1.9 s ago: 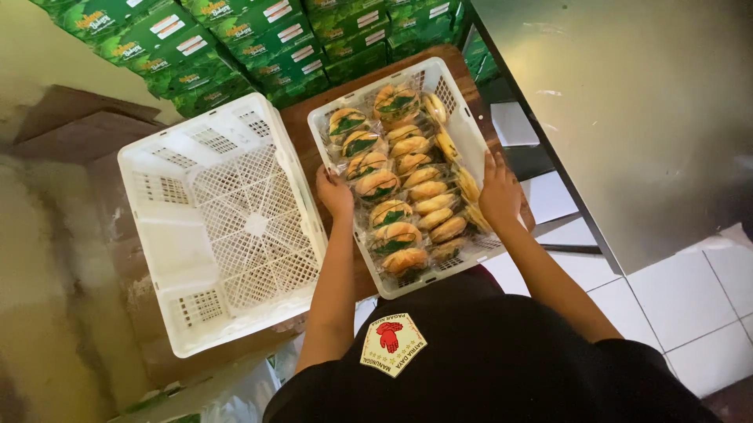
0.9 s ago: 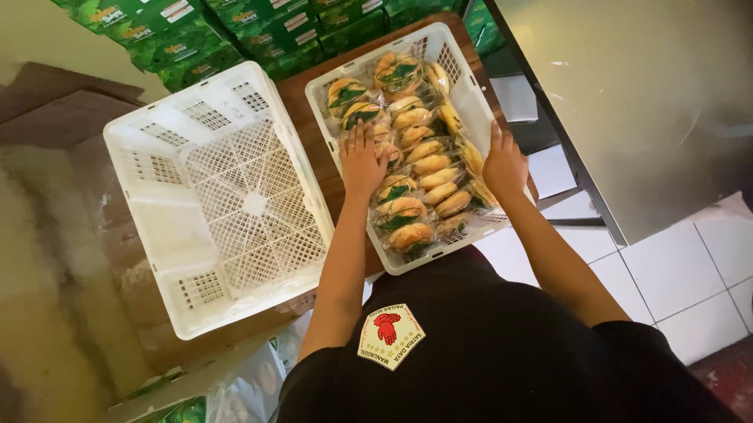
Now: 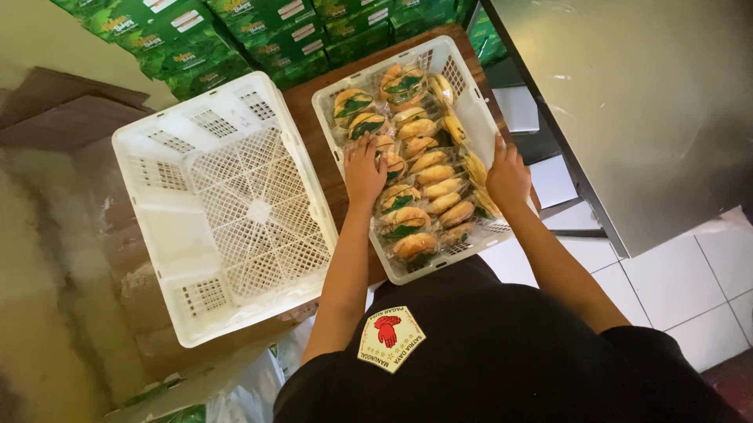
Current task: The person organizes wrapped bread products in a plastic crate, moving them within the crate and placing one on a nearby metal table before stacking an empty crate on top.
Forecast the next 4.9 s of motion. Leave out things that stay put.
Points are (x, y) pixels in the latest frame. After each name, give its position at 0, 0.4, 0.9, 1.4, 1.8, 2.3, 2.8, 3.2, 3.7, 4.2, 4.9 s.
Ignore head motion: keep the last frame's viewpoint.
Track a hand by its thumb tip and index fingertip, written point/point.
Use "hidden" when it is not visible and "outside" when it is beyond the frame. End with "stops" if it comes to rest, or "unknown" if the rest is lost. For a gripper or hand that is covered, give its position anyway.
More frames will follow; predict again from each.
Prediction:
wrapped round bun with green label: hidden hidden hidden outside outside (648, 57) (681, 43) (658, 43) (482, 127) (420, 88) (406, 92)
left hand: (384, 155)/(377, 140) (383, 156)/(375, 139) (383, 157)/(376, 140) (387, 158)/(376, 140) (389, 162)/(377, 140) (389, 162)/(378, 143) (443, 120)/(435, 105) (502, 107)/(473, 101) (416, 148)/(411, 150) (389, 146)/(388, 131) (397, 148)/(388, 140)
right hand: (495, 166)/(500, 135) (491, 163)/(500, 134) (492, 165)/(501, 134) (492, 165)/(502, 133) (491, 164)/(503, 134) (566, 109)/(600, 73) (597, 99)/(599, 85) (491, 156)/(507, 109) (450, 152)/(448, 146) (419, 108)/(423, 90) (414, 104)/(425, 94)

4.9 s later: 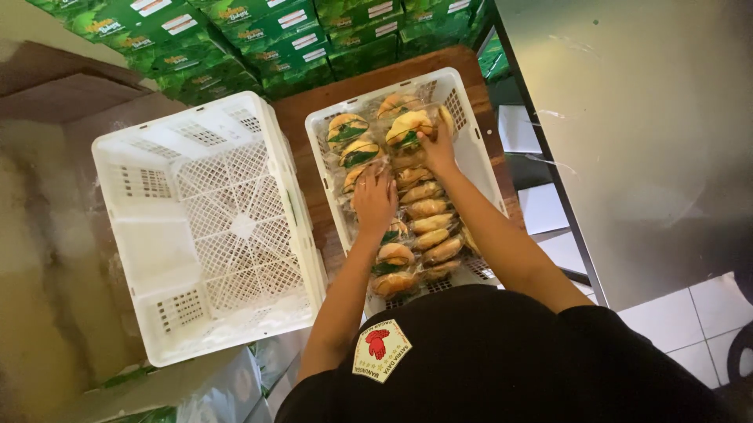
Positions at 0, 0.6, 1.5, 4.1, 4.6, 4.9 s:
left hand: (394, 180)/(387, 170) (390, 181)/(384, 170) (367, 199)/(354, 181) (347, 194)/(328, 174) stops
right hand: (416, 130)/(429, 120) (407, 140)/(413, 113) (379, 180)/(376, 161) unknown

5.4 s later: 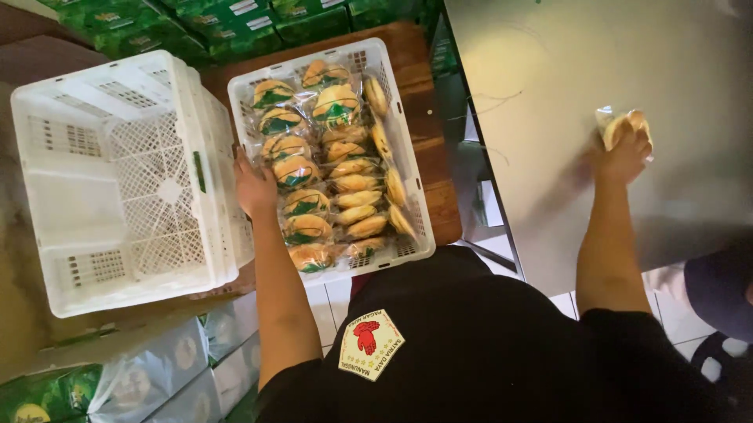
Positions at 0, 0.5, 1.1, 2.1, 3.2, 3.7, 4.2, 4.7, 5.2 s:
wrapped round bun with green label: (626, 132) (550, 106) (347, 128) (335, 134) (333, 130) (333, 130) (336, 139) (327, 139) (328, 130)
left hand: (261, 167)/(238, 147) (263, 166)/(240, 149) (264, 171)/(241, 152) (257, 168)/(234, 151) (261, 166)/(239, 153) (257, 163)/(242, 156) (255, 164)/(240, 157) (250, 164)/(234, 156) (246, 161)/(231, 154)
right hand: (598, 146)/(626, 121) (568, 118)/(557, 100) (357, 144)/(350, 112) (333, 167)/(333, 143) (343, 187)/(340, 175) (353, 178)/(354, 149) (331, 160)/(326, 134) (312, 131)/(312, 108) (320, 154)/(330, 115)

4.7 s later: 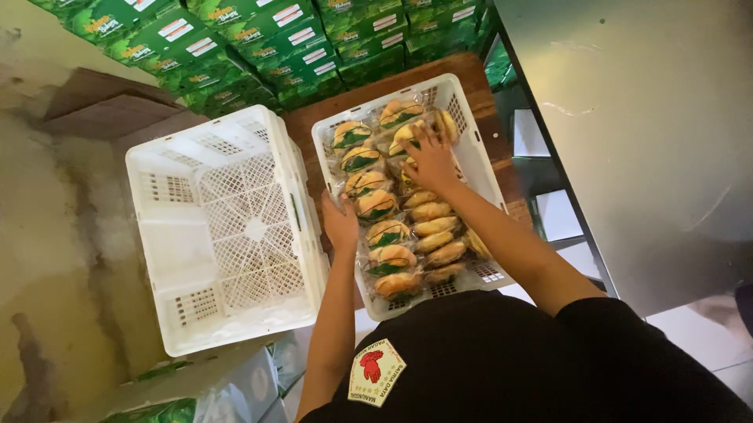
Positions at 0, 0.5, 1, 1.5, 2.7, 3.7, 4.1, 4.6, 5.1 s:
right hand: (401, 162)/(400, 140) (409, 183)/(422, 145) (420, 184)/(434, 156) (503, 200)/(485, 186) (619, 159)/(627, 147) (741, 87)/(748, 85) (745, 77)/outside (752, 59)/outside (748, 82)/outside

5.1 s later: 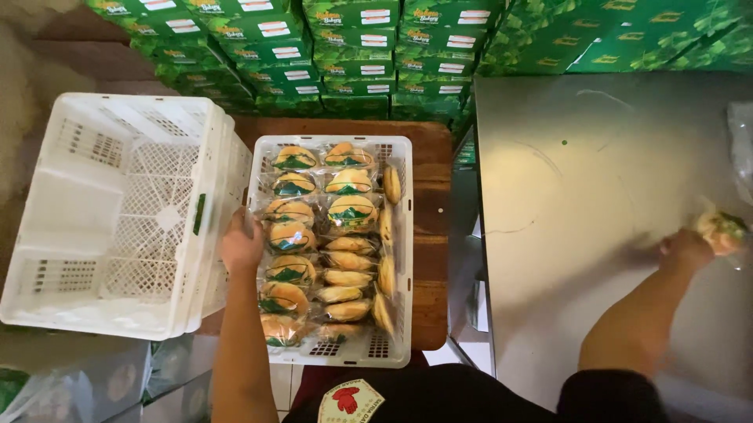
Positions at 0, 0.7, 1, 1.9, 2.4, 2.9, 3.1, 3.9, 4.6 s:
wrapped round bun with green label: (720, 230) (601, 276) (546, 251) (325, 213) (319, 232) (314, 219) (329, 220) (329, 218) (341, 211)
wrapped round bun with green label: hidden hidden hidden hidden hidden hidden hidden (550, 248) (604, 246)
left hand: (255, 220)/(241, 208) (250, 210)/(240, 201) (247, 209)/(236, 200) (241, 216)/(223, 198) (310, 241)/(307, 229) (303, 231)/(304, 203) (309, 231)/(314, 206) (319, 231)/(321, 208) (306, 239)/(305, 212)
right hand: (669, 239)/(680, 249) (619, 308)/(619, 300) (560, 268)/(569, 270) (346, 214)/(344, 209) (331, 254)/(337, 257) (331, 263)/(338, 263) (324, 245)/(350, 238) (388, 279)/(392, 274) (607, 260)/(626, 261)

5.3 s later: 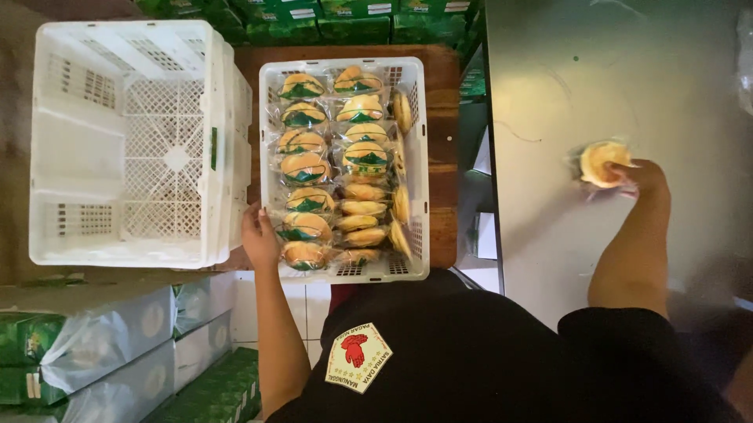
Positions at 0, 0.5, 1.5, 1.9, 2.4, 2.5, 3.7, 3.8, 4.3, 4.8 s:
wrapped round bun with green label: (605, 163) (514, 149) (321, 176) (316, 197) (317, 180) (332, 191) (331, 167) (335, 165) (341, 169) (333, 169)
left hand: (263, 212)/(257, 204) (251, 212)/(239, 202) (322, 185)/(321, 161) (339, 197)/(339, 177) (332, 191)/(328, 178) (345, 209)/(340, 191) (335, 188)/(336, 164) (341, 188)/(343, 162) (353, 143)/(347, 140) (346, 106)/(341, 91)
right hand: (608, 165)/(629, 164) (520, 152)/(539, 141) (382, 170)/(383, 156) (348, 202)/(357, 177) (373, 206)/(364, 210) (373, 201)/(354, 201) (354, 180)/(379, 166) (354, 180)/(377, 166) (355, 186)/(371, 171) (356, 188)/(368, 175)

